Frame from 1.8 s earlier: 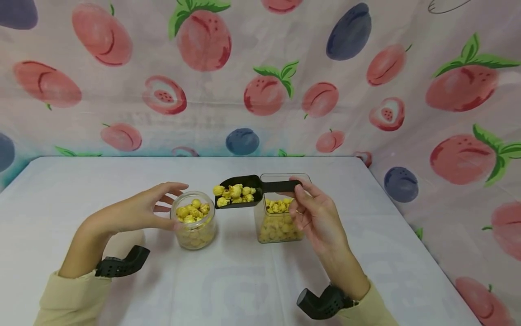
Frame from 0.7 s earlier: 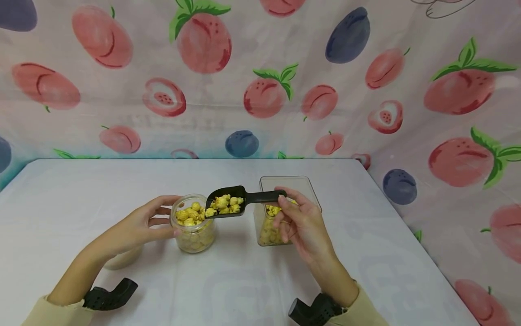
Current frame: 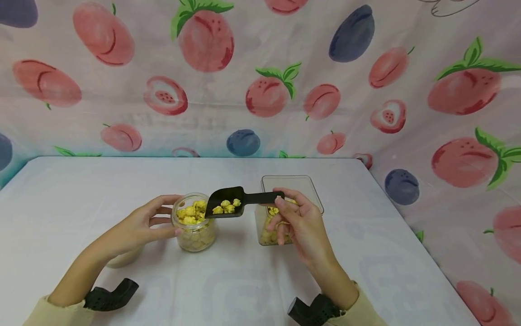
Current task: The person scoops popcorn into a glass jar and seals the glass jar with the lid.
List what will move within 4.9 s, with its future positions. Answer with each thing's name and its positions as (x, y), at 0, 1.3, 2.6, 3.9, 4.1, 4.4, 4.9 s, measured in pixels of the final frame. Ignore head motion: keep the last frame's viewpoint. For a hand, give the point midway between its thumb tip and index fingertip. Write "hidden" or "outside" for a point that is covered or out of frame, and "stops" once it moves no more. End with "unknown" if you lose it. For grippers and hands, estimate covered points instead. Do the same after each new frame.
black plastic scoop: (238, 198) (223, 193) (222, 197) (210, 200) (223, 192) (222, 196) (208, 200)
right hand: (276, 194) (255, 190) (253, 190) (240, 198) (251, 192) (249, 194) (238, 198)

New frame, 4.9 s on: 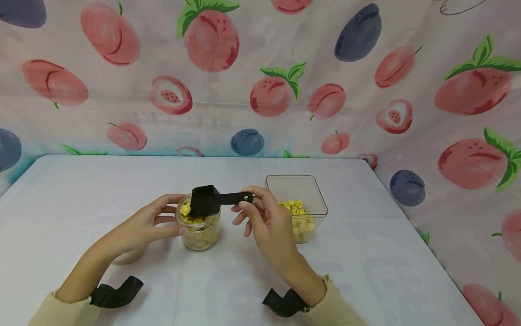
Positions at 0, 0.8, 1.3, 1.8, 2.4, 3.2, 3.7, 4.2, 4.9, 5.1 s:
black plastic scoop: (212, 200) (224, 186) (272, 169) (303, 175) (315, 194) (302, 201) stops
right hand: (243, 198) (260, 187) (314, 166) (339, 163) (335, 168) (318, 179) (322, 180) (323, 173) (248, 195) (229, 205)

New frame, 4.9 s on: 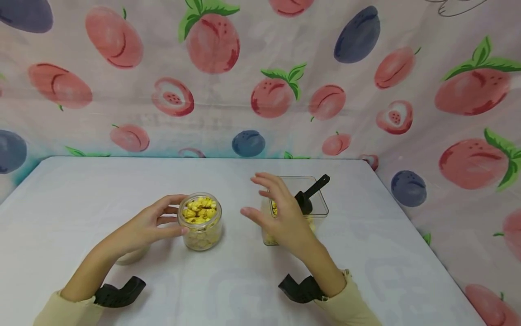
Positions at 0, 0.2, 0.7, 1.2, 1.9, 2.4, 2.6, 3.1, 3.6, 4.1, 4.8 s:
round beige jar lid: (131, 256) (131, 256) (131, 256) (131, 256) (131, 256) (136, 241) (137, 241) (139, 237) (151, 215) (164, 208) (180, 208)
left hand: (192, 212) (191, 212) (193, 212) (193, 212) (158, 228) (141, 239) (140, 240) (142, 234) (162, 212) (176, 204) (191, 204)
right hand: (248, 194) (230, 205) (213, 212) stops

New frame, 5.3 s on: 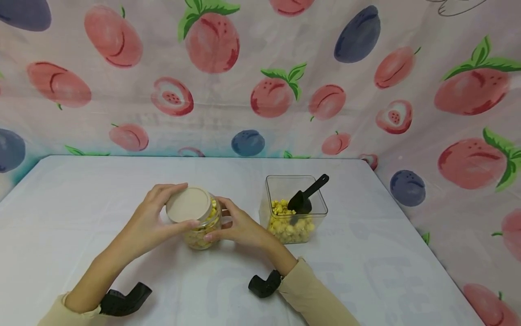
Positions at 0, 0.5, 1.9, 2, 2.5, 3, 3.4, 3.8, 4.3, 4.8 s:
round beige jar lid: (188, 206) (195, 205) stops

